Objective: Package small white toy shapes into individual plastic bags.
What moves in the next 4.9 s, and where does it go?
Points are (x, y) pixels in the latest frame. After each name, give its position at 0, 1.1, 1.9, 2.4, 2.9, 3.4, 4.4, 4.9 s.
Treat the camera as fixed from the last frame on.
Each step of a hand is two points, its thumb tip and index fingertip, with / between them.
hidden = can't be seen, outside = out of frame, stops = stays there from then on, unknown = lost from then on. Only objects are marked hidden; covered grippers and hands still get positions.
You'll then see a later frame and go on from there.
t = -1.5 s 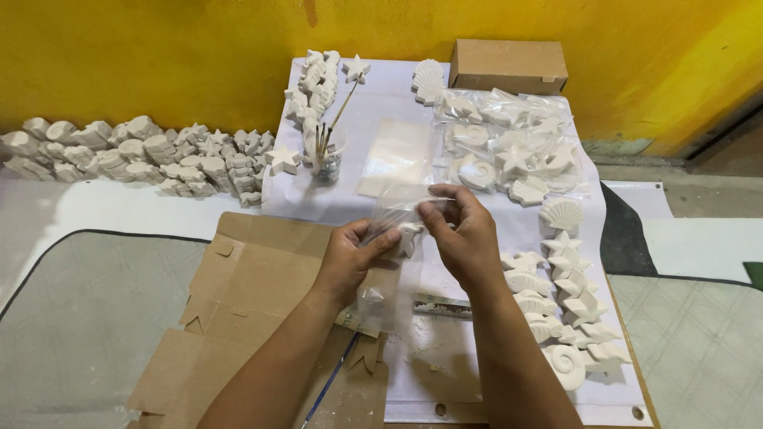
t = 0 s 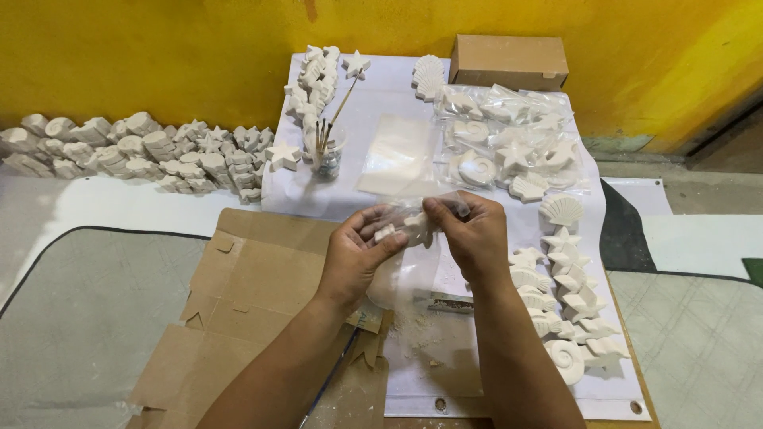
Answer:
white seahorse toy shape: (403, 229) (409, 246) (400, 228) (397, 220) (374, 217) (379, 218) (390, 209) (398, 199)
clear plastic bag: (403, 244) (408, 245) (417, 212) (412, 212) (404, 210) (398, 212) (398, 213) (405, 207)
left hand: (407, 236)/(389, 208) (405, 231)/(409, 228) (421, 248)/(406, 220) (391, 223)/(375, 203) (373, 217)/(342, 195) (382, 218)/(342, 191) (396, 219)/(386, 199) (387, 225)/(374, 240)
right hand: (412, 199)/(417, 209) (411, 203)/(422, 228) (419, 204)/(430, 212) (426, 198)/(438, 218) (425, 200)/(472, 164) (462, 187)/(448, 214) (404, 226)/(408, 220) (411, 209)/(418, 212)

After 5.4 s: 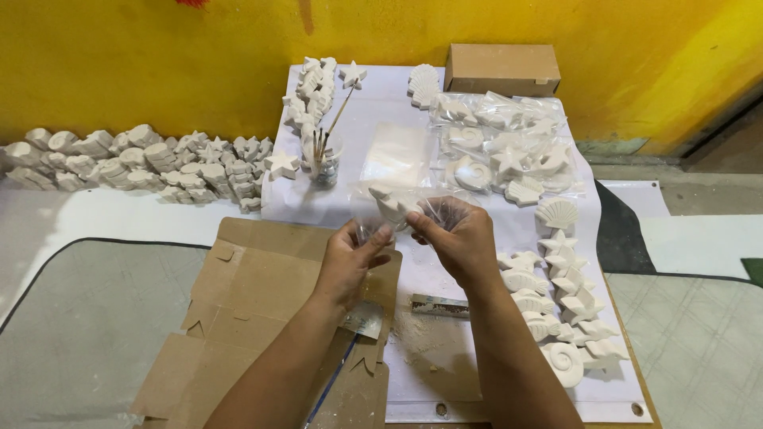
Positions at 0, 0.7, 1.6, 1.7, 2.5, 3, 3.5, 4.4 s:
white seahorse toy shape: (391, 207) (381, 219) (379, 218) (379, 218) (408, 232) (404, 250) (391, 237) (391, 222)
clear plastic bag: (399, 212) (390, 216) (394, 215) (394, 216) (419, 227) (423, 232) (410, 223) (401, 205)
left hand: (392, 226)/(386, 226) (371, 219)/(377, 228) (387, 228)/(386, 229) (377, 221)/(382, 230) (386, 229)/(404, 216) (395, 234)/(399, 229) (377, 216)/(374, 209) (371, 218)/(371, 203)
right hand: (405, 215)/(415, 214) (405, 230)/(407, 228) (411, 228)/(415, 230) (402, 232)/(406, 234) (490, 173)/(461, 192) (486, 175)/(466, 184) (452, 192)/(464, 215) (395, 220)/(398, 211)

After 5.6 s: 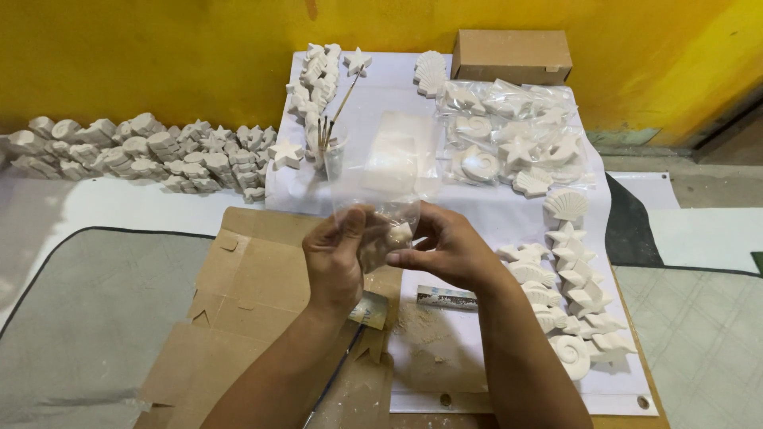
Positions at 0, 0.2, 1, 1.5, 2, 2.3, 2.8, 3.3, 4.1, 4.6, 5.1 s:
white seahorse toy shape: (385, 242) (389, 250) (403, 241) (406, 249) (407, 230) (401, 232) (385, 244) (385, 245) (384, 256) stops
clear plastic bag: (381, 203) (378, 203) (374, 201) (372, 207) (401, 179) (402, 220) (390, 222) (389, 225) (386, 231) stops
left hand: (357, 209)/(374, 210) (366, 210)/(372, 199) (373, 211)/(351, 185) (328, 196)/(338, 196) (390, 217)/(391, 221) (375, 209)/(393, 217) (372, 209)/(386, 212) (373, 206)/(382, 207) (365, 201)/(369, 201) (376, 215)/(360, 192) (355, 208)/(337, 183)
right hand: (386, 262)/(392, 228) (384, 267)/(389, 244) (402, 247)/(418, 240) (397, 258)/(404, 238) (396, 237)/(403, 215) (422, 201)/(419, 209) (407, 218)/(407, 212) (416, 203)/(416, 200) (409, 204)/(412, 195) (399, 212)/(397, 211) (415, 213)/(423, 189)

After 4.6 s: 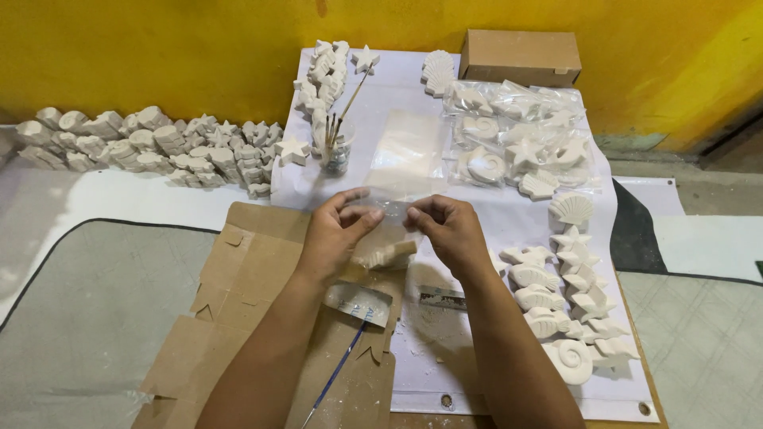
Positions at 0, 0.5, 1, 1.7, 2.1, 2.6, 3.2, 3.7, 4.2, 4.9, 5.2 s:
clear plastic bag: (389, 228) (389, 229) (388, 235) (385, 238) (385, 243) (385, 242) (380, 241) (380, 240) (379, 240) (381, 246) (381, 249)
left hand: (383, 213)/(367, 190) (362, 206)/(345, 181) (378, 225)/(351, 188) (380, 230)/(372, 209) (372, 238)/(374, 221) (377, 227)/(378, 223) (373, 213)/(371, 216) (367, 229)/(362, 208) (371, 211)/(369, 214) (366, 234)/(357, 209) (372, 227)/(362, 204)
right hand: (406, 211)/(404, 210) (422, 213)/(430, 189) (418, 218)/(427, 190) (409, 240)/(411, 214) (414, 238)/(416, 217) (412, 231)/(415, 228) (404, 226)/(405, 228) (407, 226)/(403, 228) (405, 225)/(403, 230) (407, 234)/(402, 218) (404, 238)/(397, 232)

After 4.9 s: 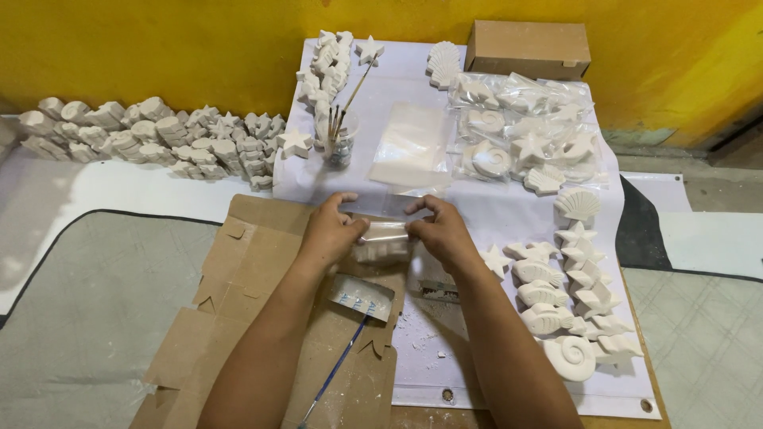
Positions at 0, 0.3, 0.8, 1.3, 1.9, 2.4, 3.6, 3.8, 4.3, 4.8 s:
white seahorse toy shape: (381, 248) (382, 250) (395, 252) (393, 241) (386, 233) (386, 225) (388, 214) (388, 215) (391, 217) (423, 215)
clear plastic bag: (383, 238) (383, 242) (395, 246) (393, 238) (386, 231) (388, 219) (386, 211) (385, 211) (387, 212) (421, 206)
left hand: (368, 226)/(359, 201) (374, 219)/(364, 196) (382, 254)/(382, 252) (381, 230)/(380, 235) (383, 206)/(383, 208) (382, 201)/(378, 206) (400, 220)/(382, 190) (397, 223)/(380, 193) (397, 225)/(380, 189) (365, 196)/(349, 174)
right hand: (410, 226)/(405, 211) (407, 231)/(399, 225) (409, 232)/(404, 235) (386, 243)/(395, 231) (380, 243)/(392, 232) (389, 229)/(398, 216) (396, 223)/(411, 187) (394, 223)/(406, 188) (391, 227)/(408, 225) (423, 219)/(440, 223)

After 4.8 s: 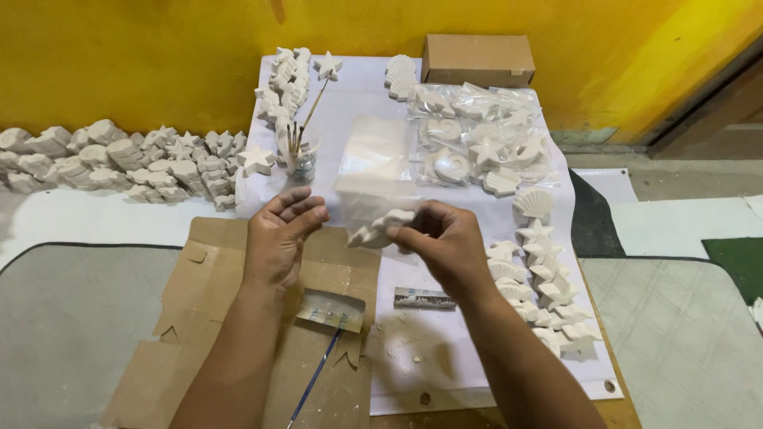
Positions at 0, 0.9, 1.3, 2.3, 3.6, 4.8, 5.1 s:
white seahorse toy shape: (381, 228) (448, 110) (439, 119) stops
clear plastic bag: (379, 218) (448, 107) (439, 115) stops
clear plastic bag: (376, 158) (376, 158) (376, 158) (370, 160) (362, 229) (393, 282) (391, 278)
left hand: (326, 212)/(309, 190) (320, 196)/(306, 184) (322, 199)/(309, 189) (324, 197)/(314, 189) (366, 228)/(357, 225) (394, 267)/(396, 249) (398, 271)/(401, 250)
right hand: (383, 231)/(401, 233) (462, 113)/(472, 110) (456, 113)/(494, 87) (359, 178)/(373, 178) (366, 229)/(363, 203) (384, 236)/(374, 230) (397, 242)/(374, 210)

